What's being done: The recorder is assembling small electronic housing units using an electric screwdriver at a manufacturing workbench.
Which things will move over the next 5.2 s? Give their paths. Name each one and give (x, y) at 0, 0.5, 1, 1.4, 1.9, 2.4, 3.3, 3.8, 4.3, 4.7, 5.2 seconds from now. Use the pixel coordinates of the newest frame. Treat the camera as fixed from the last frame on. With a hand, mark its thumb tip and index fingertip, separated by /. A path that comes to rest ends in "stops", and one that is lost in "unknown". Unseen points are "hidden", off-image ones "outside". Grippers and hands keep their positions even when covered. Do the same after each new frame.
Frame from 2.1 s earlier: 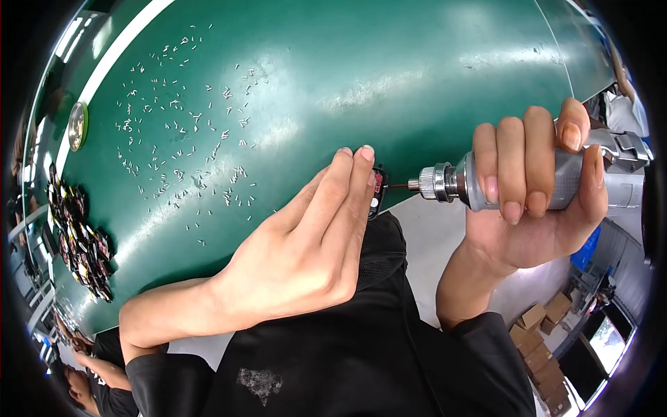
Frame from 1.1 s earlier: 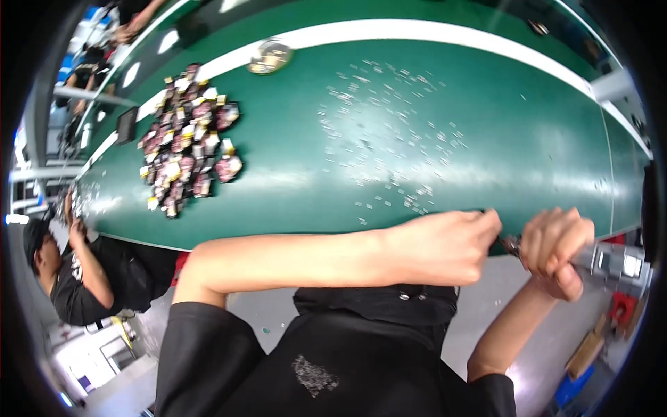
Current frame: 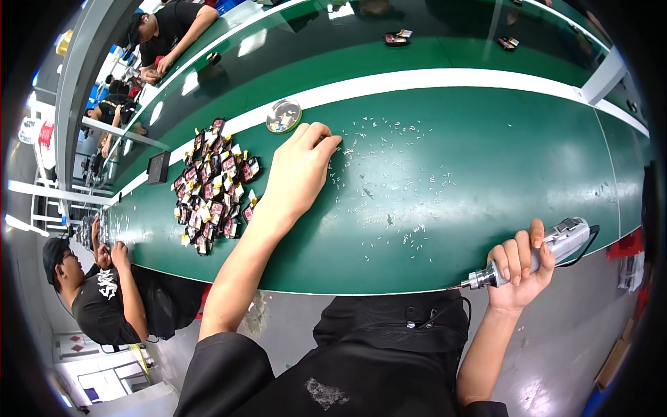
silver electric screwdriver: (526, 259) (527, 259) (526, 261) (525, 290) (524, 296) (533, 275) (535, 253) (535, 275) (526, 290) (519, 291) (552, 290)
black and pink electronic housing: (397, 39) (397, 39) hidden hidden hidden hidden (336, 42) (483, 217) (483, 239) (491, 258) (486, 264)
tiny silver screw: hidden hidden (393, 239) (427, 289) (430, 288) (445, 272) (447, 270) (453, 289) (448, 309) (461, 302) (479, 292)
left hand: (333, 150)/(338, 138) (313, 150)/(316, 149) (384, 241)/(388, 234) (422, 282)/(428, 286) (428, 284)/(430, 287) (413, 253)/(423, 235) (337, 53)/(334, 39) (471, 240)/(493, 212) (469, 239)/(483, 228) (459, 266)/(487, 250) (455, 266)/(482, 252)
right hand: (547, 243)/(540, 242) (545, 244)/(538, 246) (551, 242)/(545, 244) (578, 279)/(570, 270) (572, 293)/(563, 283) (576, 262)/(569, 255) (544, 242)/(537, 244) (548, 259)/(541, 261) (536, 280)/(529, 282) (512, 278)/(504, 278) (567, 282)/(558, 280)

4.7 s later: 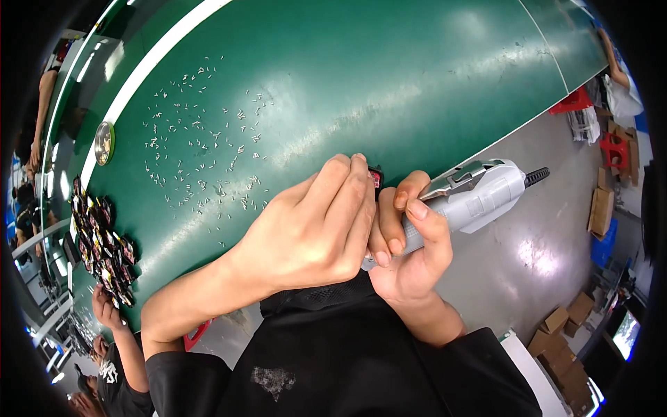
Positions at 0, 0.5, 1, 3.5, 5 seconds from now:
silver electric screwdriver: (438, 214) (493, 211) (495, 159) (436, 167) (448, 200)
tiny silver screw: (339, 271) (355, 253) (374, 180) hidden hidden
left hand: (336, 206)/(362, 171) (332, 207)/(358, 175) (335, 207)/(359, 178) (141, 143)/(135, 146) (294, 235)/(302, 221)
right hand: (420, 199)/(406, 203) (519, 190)/(500, 192) (553, 128)/(521, 121) (453, 134)/(442, 141) (513, 161)/(492, 159)

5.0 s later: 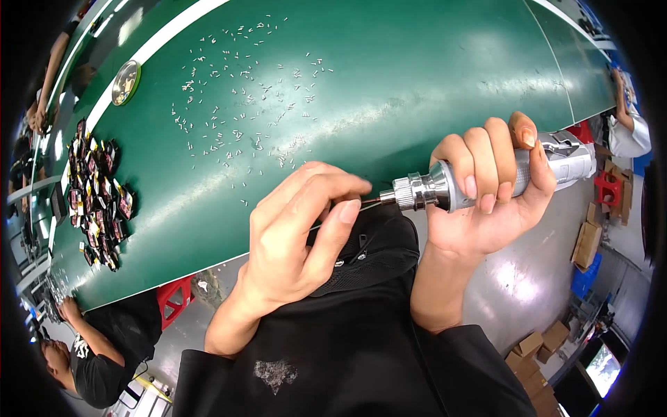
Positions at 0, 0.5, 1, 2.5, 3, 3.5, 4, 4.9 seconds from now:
silver electric screwdriver: (494, 175) (478, 149) (485, 152) (538, 181) (517, 147) (511, 147) (528, 144) (475, 150)
black and pink electronic housing: outside outside outside (399, 178) (406, 182) (407, 181) (407, 174) hidden
tiny silver screw: (361, 203) (359, 189) (362, 200) (427, 187) (413, 160) hidden hidden hidden
left hand: (343, 193)/(348, 183) (151, 8)/(148, 18) outside (361, 189)/(390, 161) (361, 192)/(388, 166) (360, 196)/(390, 165) (367, 190)/(394, 160) (85, 185)/(73, 167)
right hand: (545, 151)/(532, 145) (498, 123)/(489, 124) (493, 130)/(484, 133) (580, 172)/(560, 161) (561, 127)/(541, 123) (559, 133)/(538, 128) (532, 129)/(514, 138) (494, 131)/(482, 133)

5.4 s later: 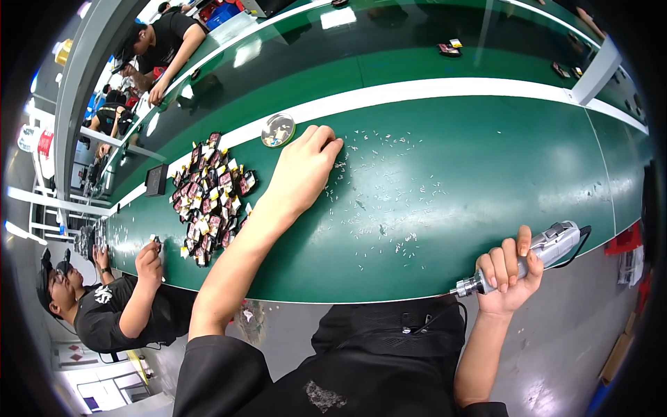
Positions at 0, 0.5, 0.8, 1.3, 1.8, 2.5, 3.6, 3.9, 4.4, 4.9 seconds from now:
silver electric screwdriver: (521, 263) (518, 267) (522, 278) (517, 296) (521, 298) (537, 277) (525, 265) (522, 287) (509, 297) (505, 300)
black and pink electronic housing: (449, 48) (449, 48) hidden hidden hidden hidden (450, 144) (471, 216) (467, 221) (487, 266)
tiny silver screw: hidden hidden (406, 281) (423, 294) (433, 294) (446, 278) (443, 294) (441, 314) (428, 326) (459, 302)
left hand: (333, 154)/(338, 144) (343, 192)/(343, 192) (402, 274)/(399, 276) (419, 287)/(425, 298) (430, 289)/(431, 298) (388, 218)/(395, 219) (431, 157)/(465, 148) (441, 228)/(472, 219) (456, 223)/(468, 213) (458, 276)/(480, 261)
right hand: (533, 249)/(526, 250) (531, 252)/(524, 254) (553, 260)/(545, 259) (561, 282)/(553, 275) (565, 290)/(556, 281) (563, 260)/(555, 258) (529, 255)/(522, 257) (531, 272)/(524, 276) (513, 287)/(506, 289) (492, 288)/(485, 288)

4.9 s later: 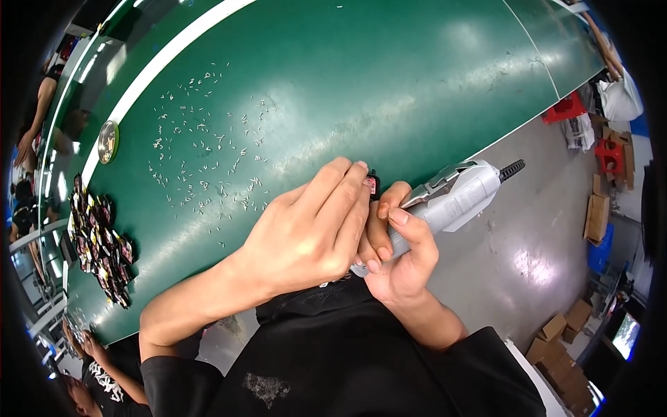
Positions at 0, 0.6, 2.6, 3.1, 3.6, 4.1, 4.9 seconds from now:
silver electric screwdriver: (425, 221) (498, 171) (469, 175) (471, 175) (473, 173) (468, 155) (462, 165)
tiny silver screw: (343, 255) (378, 193) hidden hidden (360, 209) (366, 186) hidden
left hand: (344, 208)/(363, 179) (335, 214)/(354, 186) (349, 229)/(358, 190) (350, 224)/(358, 189) (358, 236)/(356, 193) (345, 222)/(351, 188) (353, 223)/(360, 184)
right hand: (398, 210)/(388, 213) (552, 142)/(525, 133) (541, 156)/(511, 144) (540, 143)/(513, 137) (538, 147)/(512, 137) (531, 127)/(495, 118) (460, 135)/(442, 148)

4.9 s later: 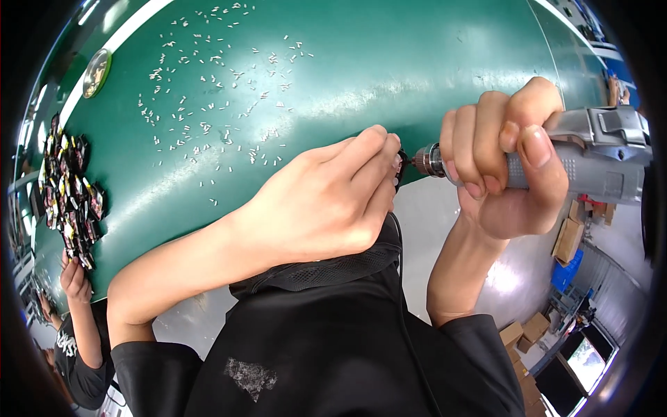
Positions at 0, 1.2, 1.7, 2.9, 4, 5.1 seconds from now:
silver electric screwdriver: (532, 162) (477, 144) (474, 148) (488, 227) hidden (471, 147)
tiny silver screw: hidden hidden hidden (313, 238) (343, 217) (339, 199)
left hand: (368, 197)/(387, 157) (127, 117)/(124, 97) (142, 110)/(143, 99) (301, 235)/(315, 240) (331, 215)/(326, 219) outside
right hand: (538, 136)/(513, 141) (498, 121)/(487, 123) (499, 124)/(488, 126) (576, 216)/(564, 194) unknown

